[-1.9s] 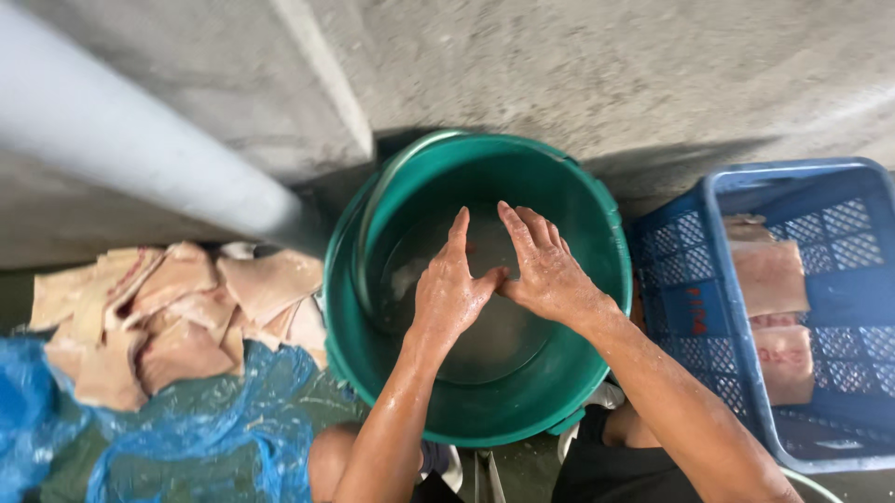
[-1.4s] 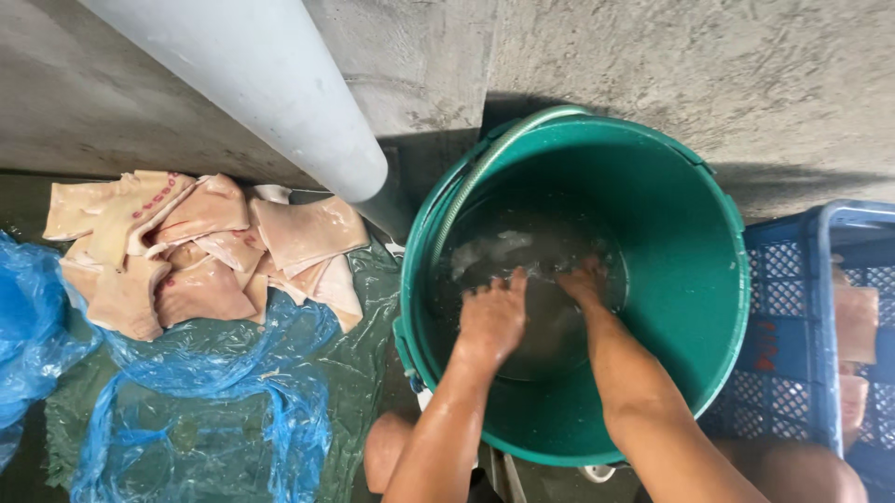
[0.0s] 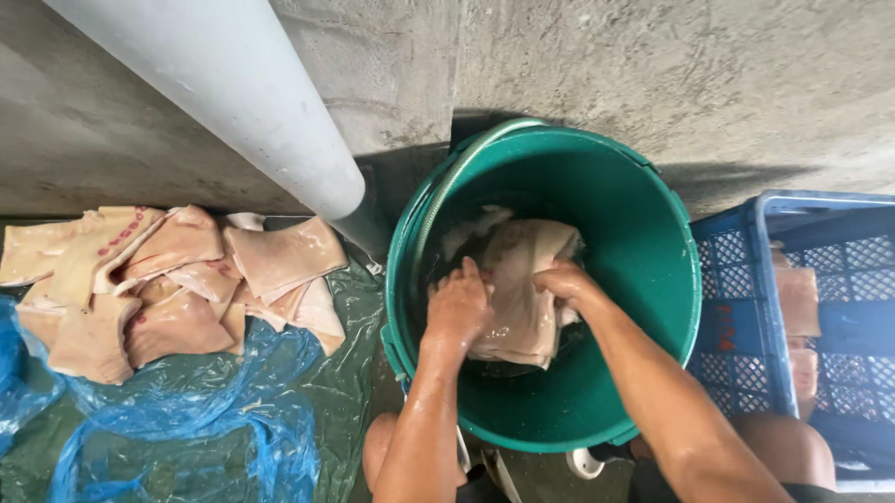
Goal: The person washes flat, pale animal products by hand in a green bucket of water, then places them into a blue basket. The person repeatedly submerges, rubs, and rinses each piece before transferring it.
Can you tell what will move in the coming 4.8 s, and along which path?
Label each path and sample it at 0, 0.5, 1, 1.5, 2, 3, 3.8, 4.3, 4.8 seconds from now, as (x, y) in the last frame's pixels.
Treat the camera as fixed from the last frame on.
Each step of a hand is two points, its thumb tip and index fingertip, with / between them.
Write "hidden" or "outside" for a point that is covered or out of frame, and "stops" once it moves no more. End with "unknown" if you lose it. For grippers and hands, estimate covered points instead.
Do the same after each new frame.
pale pork skin slab with red stamp: (520, 291) (556, 318) (578, 288) (525, 280) (505, 268) (528, 302) (526, 314) stops
small whitish scrap of fat: (473, 228) hidden hidden hidden hidden hidden (515, 229) (710, 287) (797, 453)
left hand: (490, 288)/(466, 259) (513, 253)/(509, 280) (537, 265)/(535, 244) (521, 316)/(519, 313) (511, 338)/(505, 324) (497, 308)/(502, 278) (525, 228)/(532, 218) (701, 284)/(694, 261) (812, 446)/(805, 423)
right hand: (535, 281)/(539, 275) (571, 318)/(570, 316) (602, 323)/(588, 308) (551, 259)/(555, 243) (459, 241)/(469, 214) (537, 282)/(541, 275) (537, 221)/(528, 214) (723, 278)/(715, 268) (818, 445)/(806, 434)

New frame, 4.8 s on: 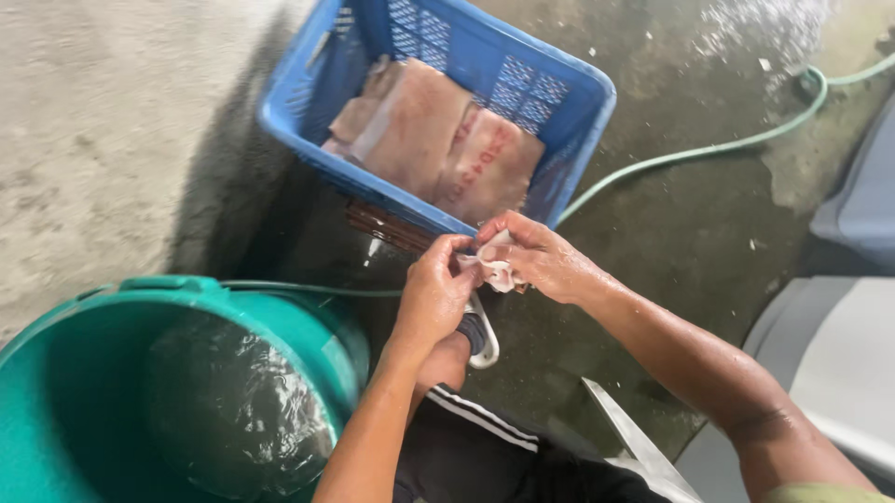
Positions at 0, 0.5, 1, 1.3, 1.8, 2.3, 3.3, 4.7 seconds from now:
pale pork skin slab with red stamp: (271, 422) (271, 422) (271, 422) (271, 422) (271, 422) (271, 422) (266, 375) (194, 448)
small whitish scrap of fat: (496, 265) (544, 265) (531, 266) (541, 252) (486, 306) hidden hidden hidden
left hand: (484, 268)/(471, 245) (530, 267)/(539, 243) (537, 256)/(535, 241) (542, 254)/(528, 218) (401, 227)/(340, 182) (136, 484)/outside outside outside
right hand: (491, 254)/(483, 246) (553, 255)/(546, 252) (548, 254)/(540, 244) (570, 236)/(570, 223) (433, 215)/(432, 172) (182, 391)/(154, 337) (211, 325)/(213, 311) (213, 420)/(212, 405)

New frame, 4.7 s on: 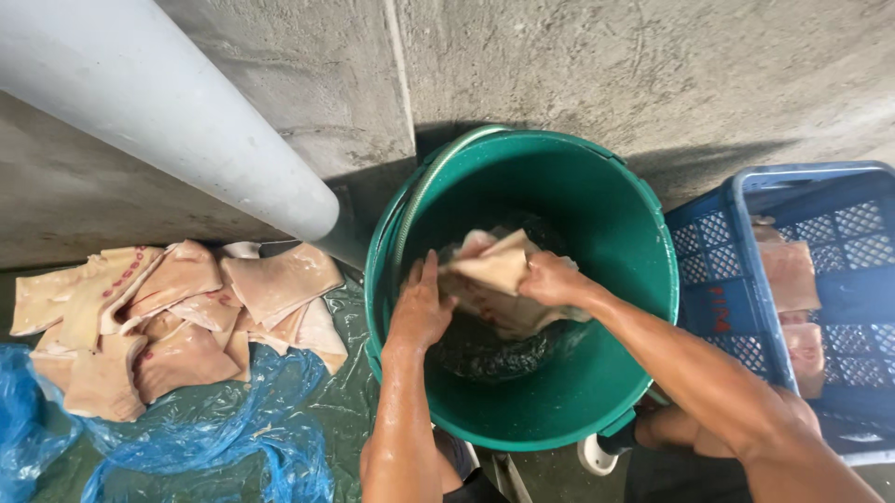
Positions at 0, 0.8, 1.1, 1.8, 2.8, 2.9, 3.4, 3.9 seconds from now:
pale pork skin slab with red stamp: (501, 284) (495, 330) (485, 327) (492, 304) (505, 301) (505, 315) (498, 257) (498, 280)
left hand: (453, 300)/(437, 252) (522, 348)/(531, 329) (514, 362)/(524, 348) (528, 383)/(538, 365) (476, 332)/(462, 304) (486, 322)/(460, 290) (541, 291)/(471, 217) (481, 270)/(477, 255)
right hand: (524, 286)/(524, 278) (529, 316)/(506, 280) (504, 338)/(479, 320) (508, 265)/(507, 245) (531, 289)/(536, 285) (526, 284)/(533, 280) (505, 234)/(508, 222) (527, 261)/(522, 224)

